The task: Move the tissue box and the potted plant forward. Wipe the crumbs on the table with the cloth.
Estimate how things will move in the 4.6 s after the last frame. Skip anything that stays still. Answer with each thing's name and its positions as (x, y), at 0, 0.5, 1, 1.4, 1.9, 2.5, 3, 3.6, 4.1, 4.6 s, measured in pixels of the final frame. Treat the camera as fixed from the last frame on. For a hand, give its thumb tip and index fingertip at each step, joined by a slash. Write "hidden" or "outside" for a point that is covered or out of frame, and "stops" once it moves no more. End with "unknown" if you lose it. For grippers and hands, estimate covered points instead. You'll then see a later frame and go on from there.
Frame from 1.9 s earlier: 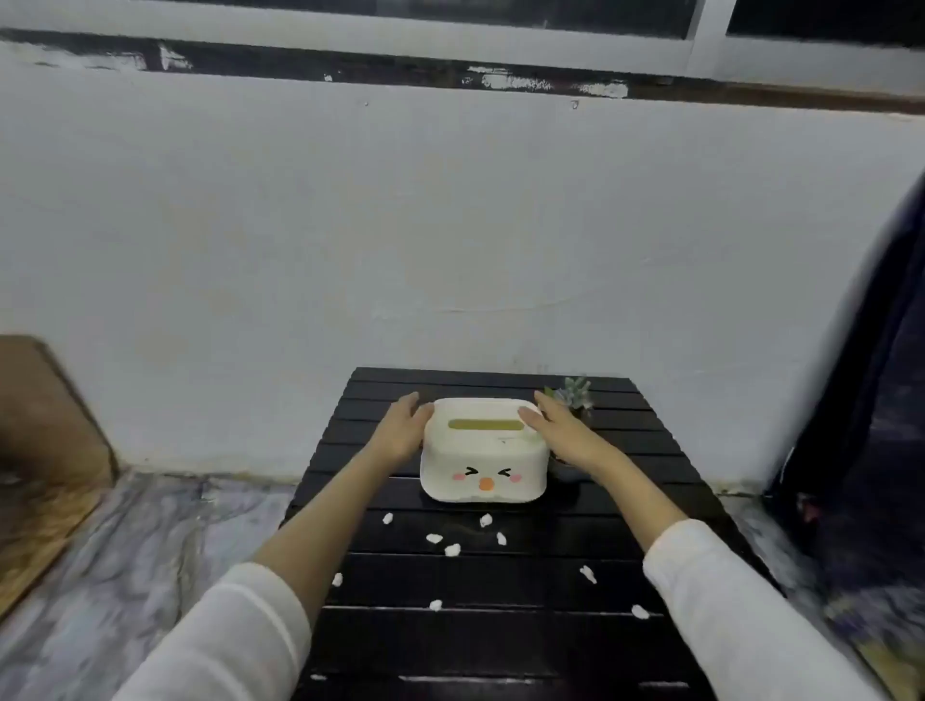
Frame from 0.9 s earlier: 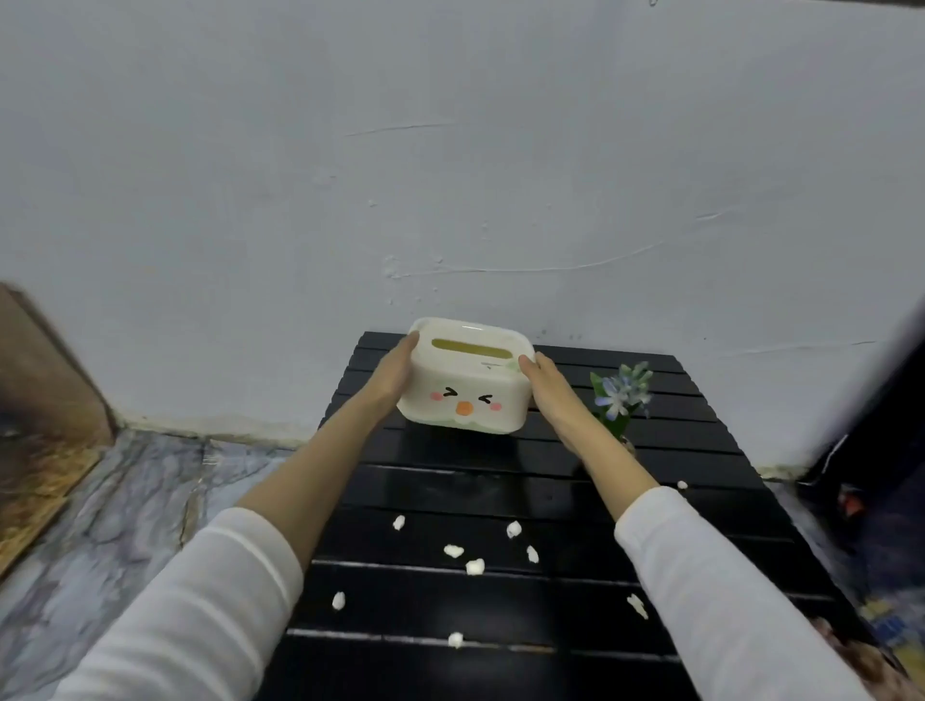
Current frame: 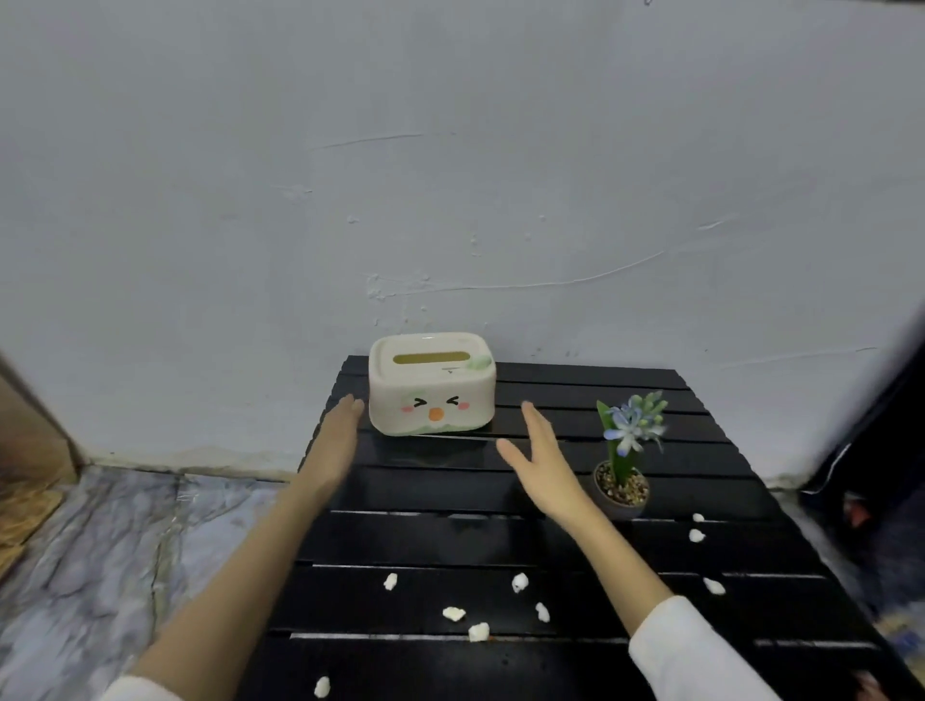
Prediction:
small potted plant with blue flowers: (624, 458) (624, 458) (625, 458) (591, 385) (531, 374) stops
red checkered cloth: (872, 688) (872, 688) (872, 688) (872, 688) (872, 688) (872, 688) (835, 679) (508, 667) (802, 605) (493, 601)
white crumbs: (488, 613) (488, 613) (488, 613) (488, 613) (488, 613) (488, 613) (488, 613) (479, 648) (476, 639) (477, 660)
left hand: (358, 399)/(357, 388) (323, 539)/(326, 490) (323, 553)/(325, 507) (329, 554)/(327, 505) (331, 551)/(330, 501) (326, 559)/(330, 513) outside/(262, 634) (227, 695)/(254, 627) (231, 694)/(258, 623) (228, 688)/(255, 619)
right hand: (497, 436)/(522, 397) (620, 528)/(652, 480) (599, 500)/(636, 464) (567, 425)/(600, 395) (512, 412)/(547, 381) outside/(866, 644) outside/(876, 675) outside/(486, 674) (828, 611)/(825, 592) (497, 649)/(479, 615)

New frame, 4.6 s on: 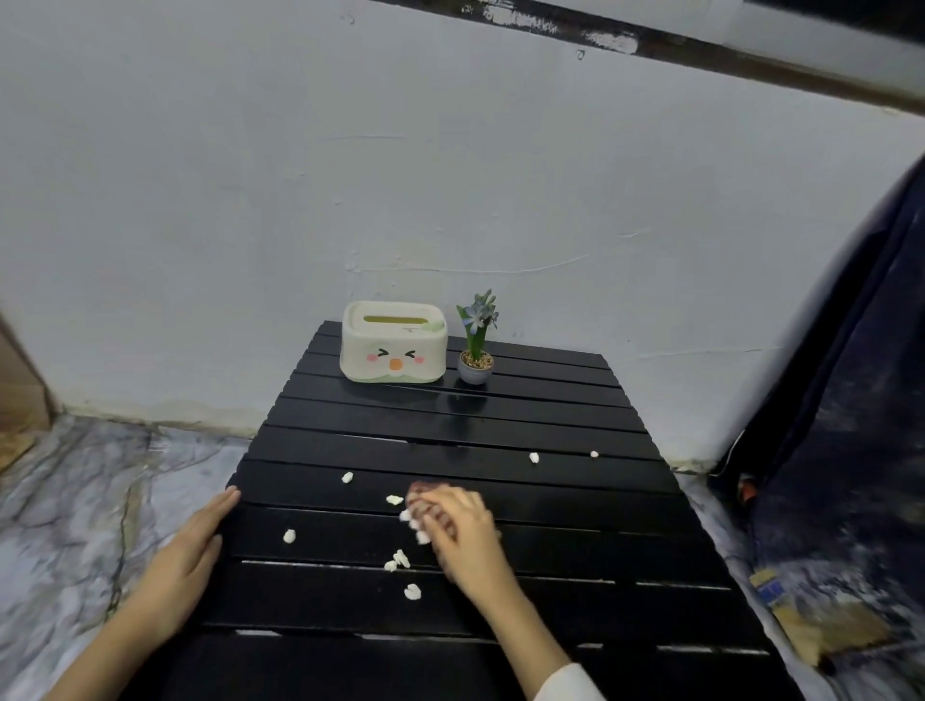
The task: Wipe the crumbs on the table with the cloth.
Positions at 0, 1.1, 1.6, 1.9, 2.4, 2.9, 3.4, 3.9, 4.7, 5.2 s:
red checkered cloth: (429, 506) (423, 459) (495, 467) (600, 465) (370, 532) (687, 596) (376, 544) (542, 448) (332, 530) (420, 420)
white crumbs: (410, 530) (400, 531) (376, 547) (376, 547) (355, 563) (359, 558) (351, 562) (324, 564) (322, 575) (320, 575)
right hand: (425, 515)/(414, 494) (423, 462)/(413, 456) (493, 443)/(482, 439) (594, 461)/(596, 458) (363, 539)/(349, 525) (682, 583)/(677, 571) (367, 554)/(360, 532) (537, 428)/(528, 430) (312, 518)/(299, 522) (415, 397)/(408, 401)

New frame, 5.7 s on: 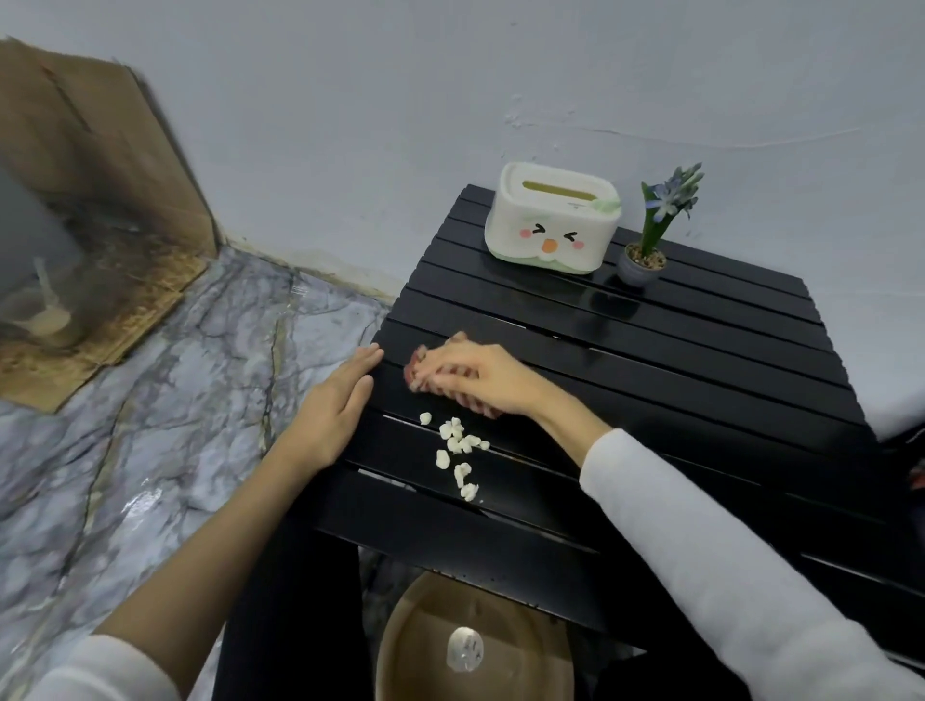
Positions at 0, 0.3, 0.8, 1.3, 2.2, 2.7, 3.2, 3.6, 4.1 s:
red checkered cloth: (448, 382) (451, 449) (510, 604) (901, 549) (495, 308) (415, 405) (517, 650) (810, 481) (434, 396)
white crumbs: (457, 448) (462, 491) (497, 654) hidden hidden hidden hidden hidden hidden
right hand: (430, 381)/(412, 378) (432, 459)/(418, 461) (480, 608)/(473, 603) (868, 490)/(847, 496) (480, 294)/(492, 279) (401, 417)/(387, 389) (484, 635)/(464, 598) (801, 460)/(808, 454) (421, 403)/(422, 370)

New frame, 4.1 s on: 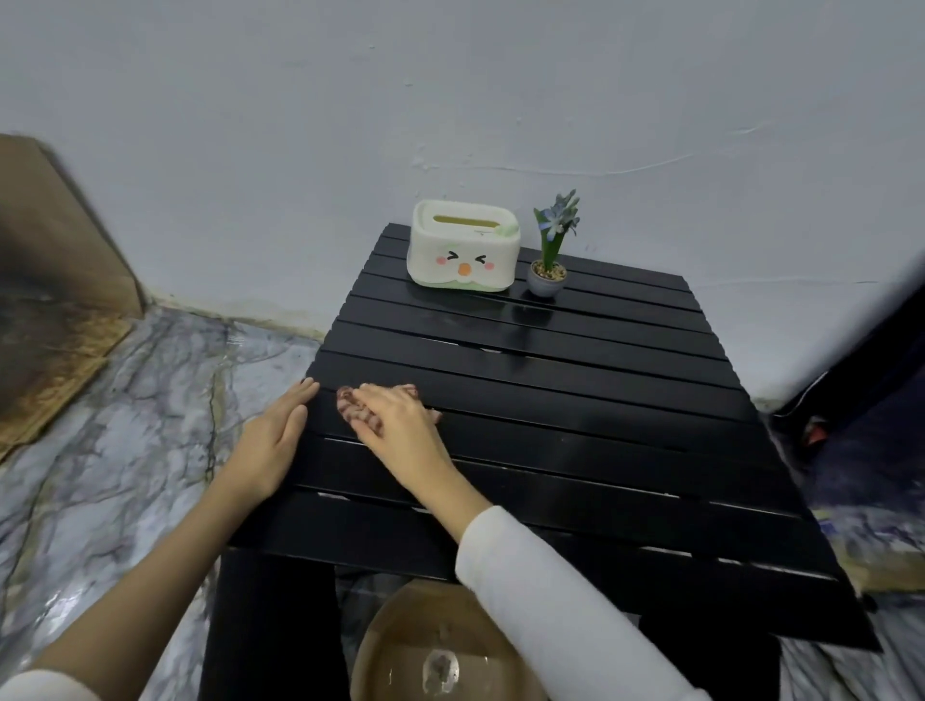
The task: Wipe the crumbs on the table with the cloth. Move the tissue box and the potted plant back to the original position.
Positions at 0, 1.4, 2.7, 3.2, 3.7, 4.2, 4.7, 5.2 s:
white tissue box with cartoon face: (464, 246) (464, 246) (464, 246) (464, 246) (464, 246) (464, 246) (460, 241) (512, 315)
red checkered cloth: (370, 412) (579, 510) (594, 349) (770, 512) (768, 571) (795, 578) stops
left hand: (305, 407)/(321, 382) (303, 409)/(319, 383) (304, 404)/(323, 378) (305, 405)/(322, 380) (309, 415)/(323, 384) (403, 220)/(400, 198) (408, 230)/(426, 223) (441, 295)/(464, 278)
right hand: (357, 419)/(356, 390) (577, 509)/(578, 479) (583, 318)/(580, 330) (768, 485)/(773, 477) (750, 511)/(771, 487) (531, 230)/(532, 225) (514, 226)/(510, 219) (581, 318)/(580, 297)

